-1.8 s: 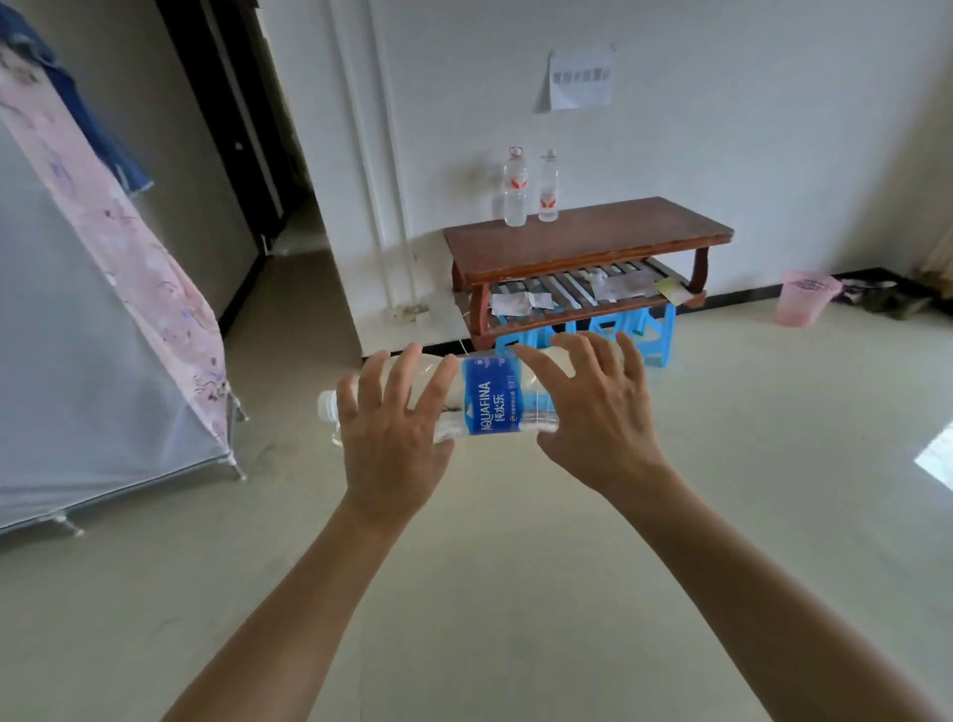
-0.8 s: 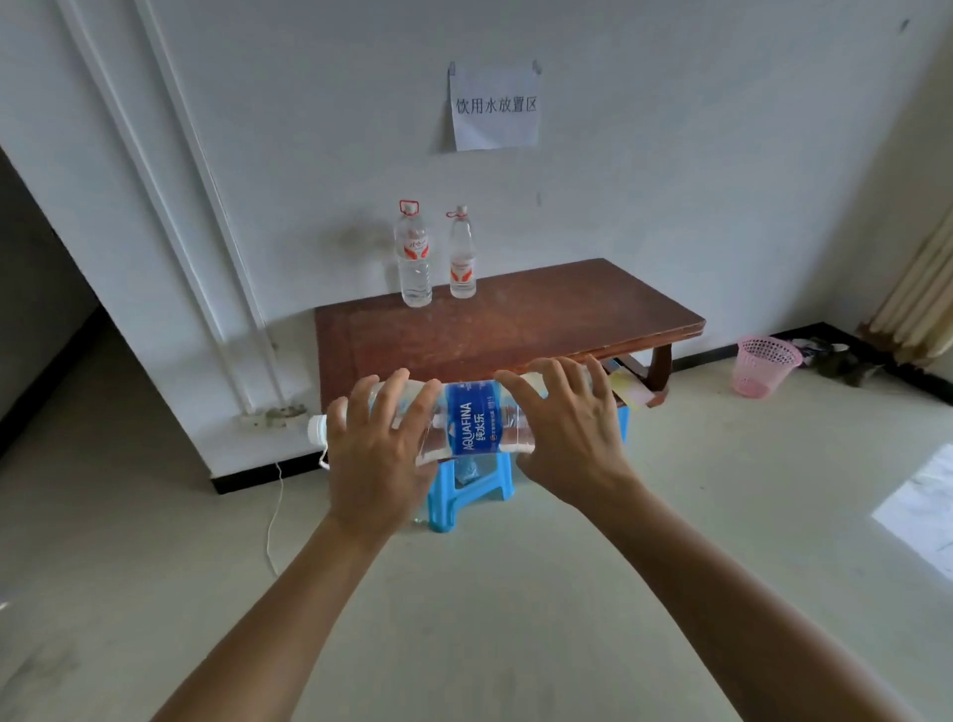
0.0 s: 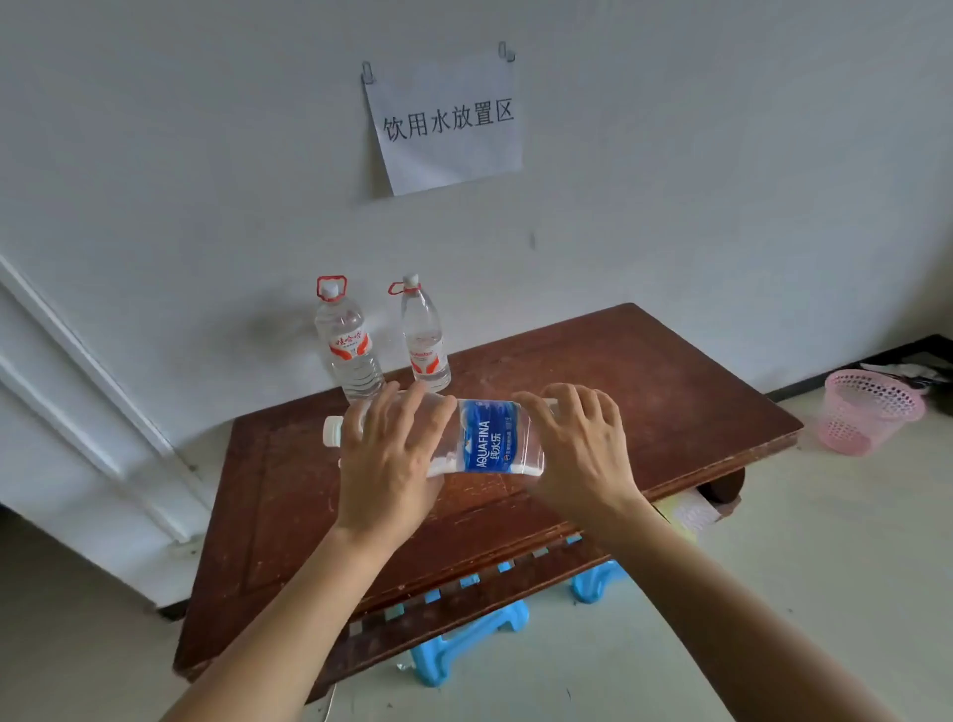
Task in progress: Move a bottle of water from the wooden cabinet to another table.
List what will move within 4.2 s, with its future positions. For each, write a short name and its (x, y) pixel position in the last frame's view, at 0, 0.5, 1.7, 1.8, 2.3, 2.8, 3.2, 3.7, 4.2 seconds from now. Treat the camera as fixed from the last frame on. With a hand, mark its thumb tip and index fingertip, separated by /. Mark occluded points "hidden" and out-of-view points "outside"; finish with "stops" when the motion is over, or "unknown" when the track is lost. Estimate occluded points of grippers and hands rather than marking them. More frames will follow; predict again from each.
large blue-label Aquafina bottle: (468, 436) (435, 410) (416, 481) (416, 480) (390, 407) (390, 404) (397, 407) (397, 407) hidden
left hand: (439, 474)/(441, 399) (402, 412)/(401, 354) (369, 414)/(369, 441) (371, 412)/(372, 433) (397, 324)/(371, 316) (405, 325)/(353, 314) (344, 435)/(328, 450) outside unknown
right hand: (514, 472)/(519, 395) (446, 398)/(457, 354) (438, 450)/(431, 418) (436, 446)/(431, 415) (405, 405)/(408, 374) (423, 395)/(422, 385) (406, 417)/(407, 426) outside unknown

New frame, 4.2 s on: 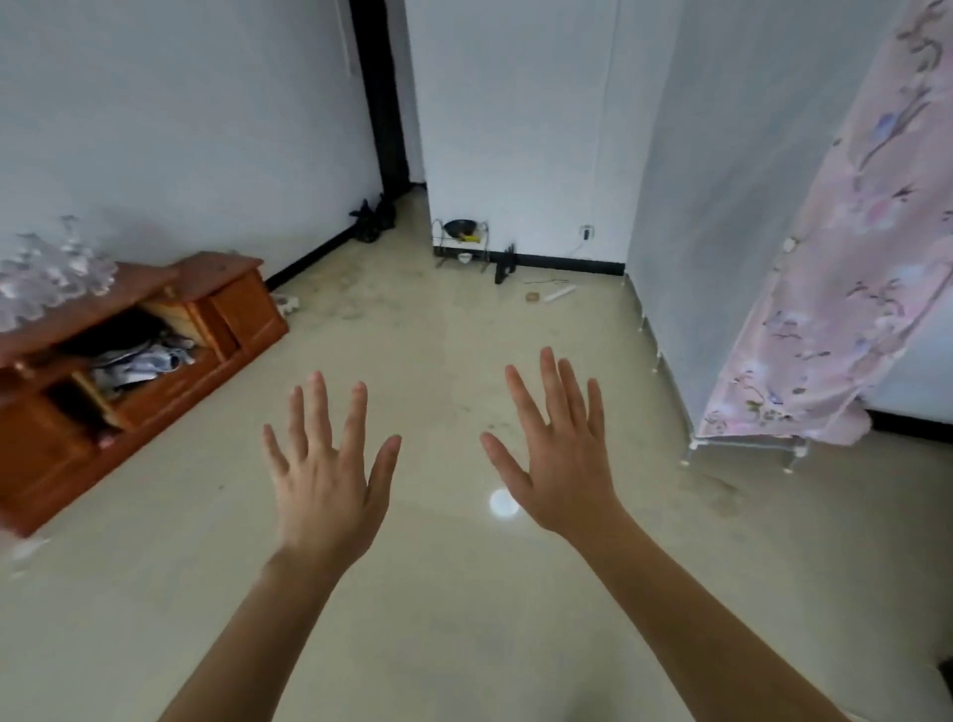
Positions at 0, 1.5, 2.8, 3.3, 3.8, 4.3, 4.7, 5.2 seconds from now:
large red-label water bottle with red handle: hidden (59, 264) (59, 264) (59, 264) (64, 266) (61, 301) (61, 337) (64, 340)
left hand: (388, 440)/(353, 391) (98, 222)/(69, 212) (40, 203)/(18, 196) (45, 216)/(26, 213) (43, 235)/(32, 239) (13, 258)/(10, 271) outside (22, 309)/(0, 319)
right hand: (490, 432)/(512, 371) (143, 217)/(146, 190) (74, 197)/(78, 184) (75, 221)/(74, 210) (62, 242)/(62, 233) (70, 283)/(42, 277) (60, 303)/(47, 299) (72, 309)/(49, 305)

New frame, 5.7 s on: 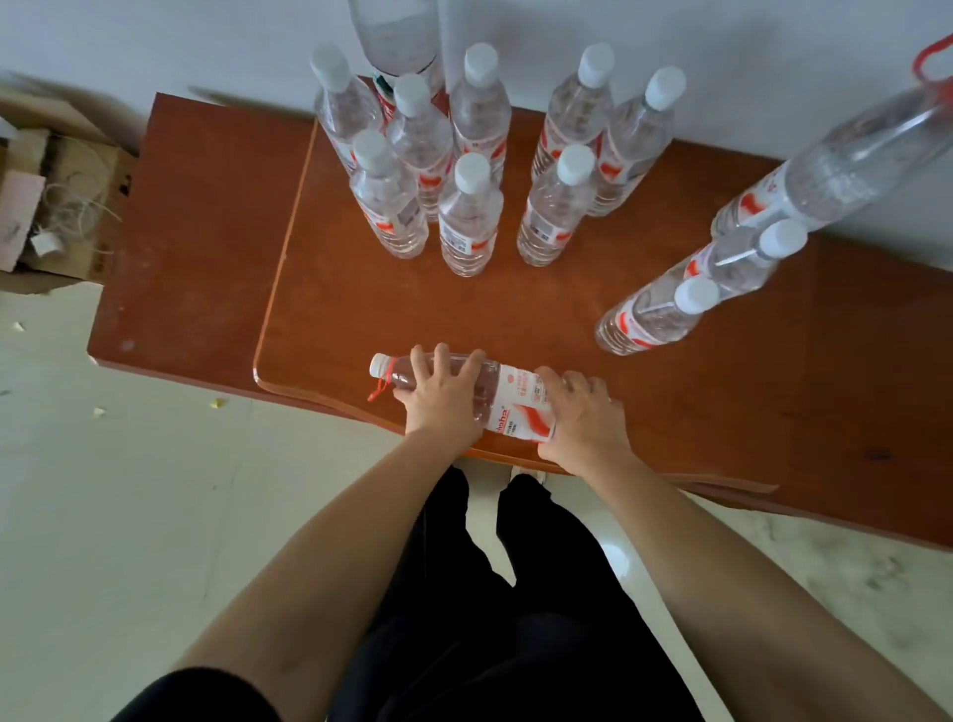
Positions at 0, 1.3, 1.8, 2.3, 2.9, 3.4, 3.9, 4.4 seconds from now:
large red-label water bottle with red handle: (488, 396) hidden hidden hidden hidden hidden hidden outside

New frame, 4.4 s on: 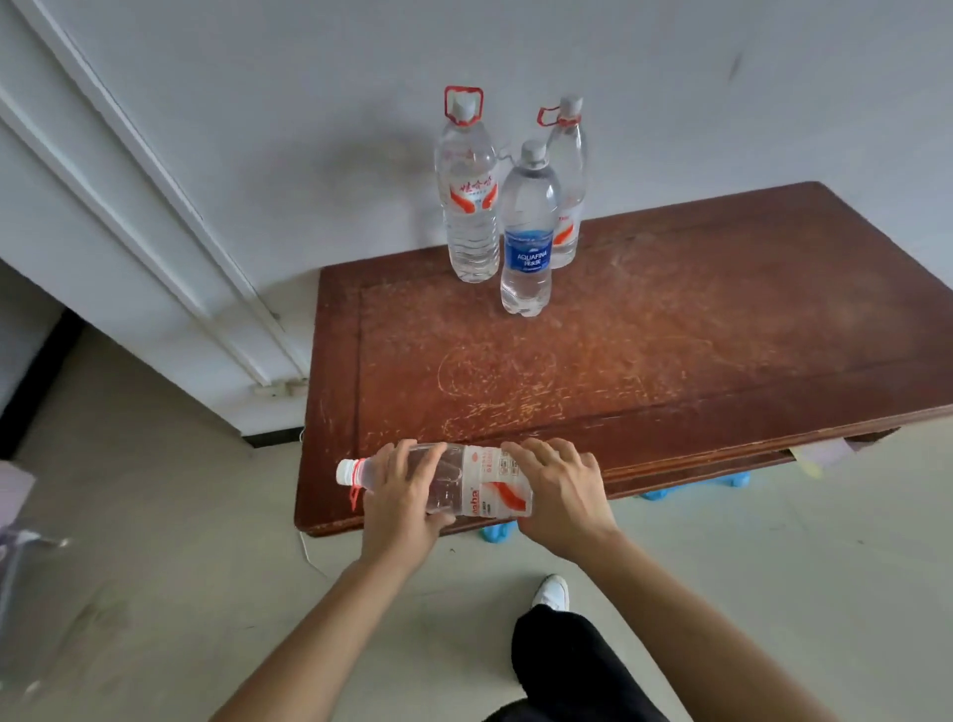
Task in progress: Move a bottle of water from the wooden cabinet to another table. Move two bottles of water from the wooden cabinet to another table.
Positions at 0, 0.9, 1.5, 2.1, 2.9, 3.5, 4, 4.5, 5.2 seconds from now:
large red-label water bottle with red handle: (454, 479) (448, 385) (426, 345) (398, 226) (409, 234) (409, 234) hidden hidden hidden
left hand: (451, 514)/(438, 444) (424, 365)/(367, 389) (405, 312)/(424, 359) (424, 217)/(388, 212) (405, 289)/(394, 284) (565, 230)/(583, 172) unknown
right hand: (516, 515)/(509, 443) (490, 416)/(488, 355) (446, 369)/(471, 327) (463, 401)/(484, 354) (497, 337)/(509, 316) (657, 305)/(732, 271) unknown

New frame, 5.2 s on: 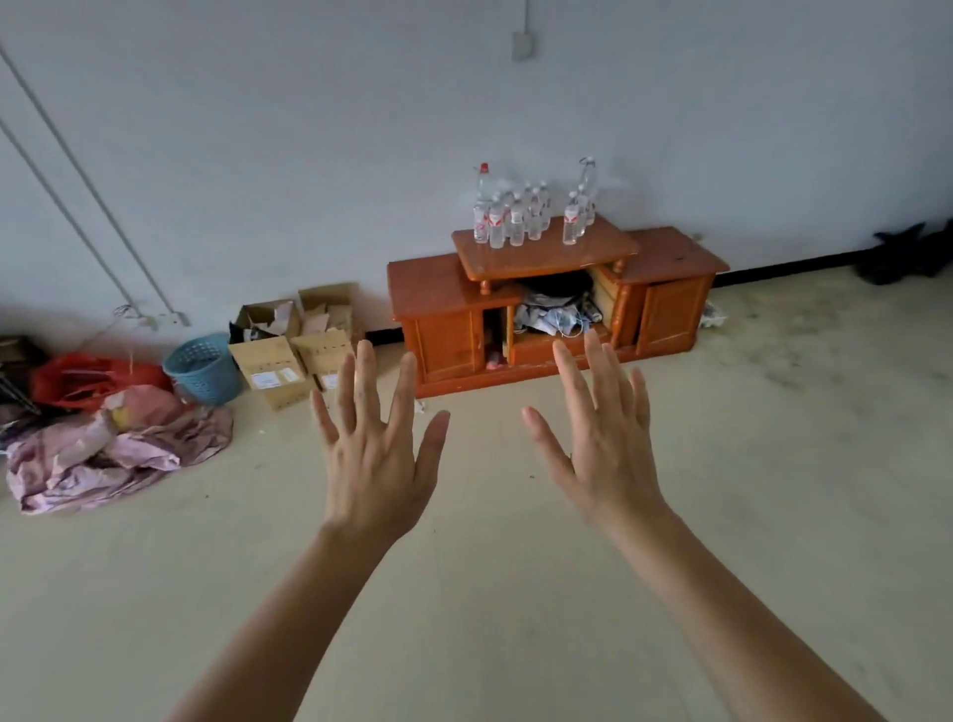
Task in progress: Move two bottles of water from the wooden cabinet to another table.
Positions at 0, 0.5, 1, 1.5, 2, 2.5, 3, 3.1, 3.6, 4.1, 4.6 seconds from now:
small red-label water bottle: (570, 222) (570, 222) (570, 222) (570, 222) (570, 222) (570, 222) (570, 222) (570, 222) (567, 220) (577, 168) (624, 158)
small red-label water bottle: (581, 210) (581, 210) (581, 210) (581, 210) (581, 210) (581, 210) (581, 210) (581, 210) (583, 210) (617, 178) (667, 154)
left hand: (434, 413)/(402, 359) (545, 253)/(530, 225) (540, 188)/(527, 173) (550, 154)/(542, 139) (569, 161)/(559, 154) (575, 172)/(565, 168) (583, 203)/(559, 199) (583, 207)/(555, 207) (579, 222)/(560, 223) (584, 171)/(568, 163) (622, 170)/(631, 146)
right hand: (530, 406)/(561, 339) (599, 251)/(623, 220) (580, 188)/(595, 170) (589, 162)/(607, 146) (604, 162)/(618, 150) (602, 173)/(615, 159) (592, 205)/(600, 194) (588, 212)/(596, 200) (581, 217)/(580, 212) (611, 185)/(617, 184) (664, 171)/(680, 146)

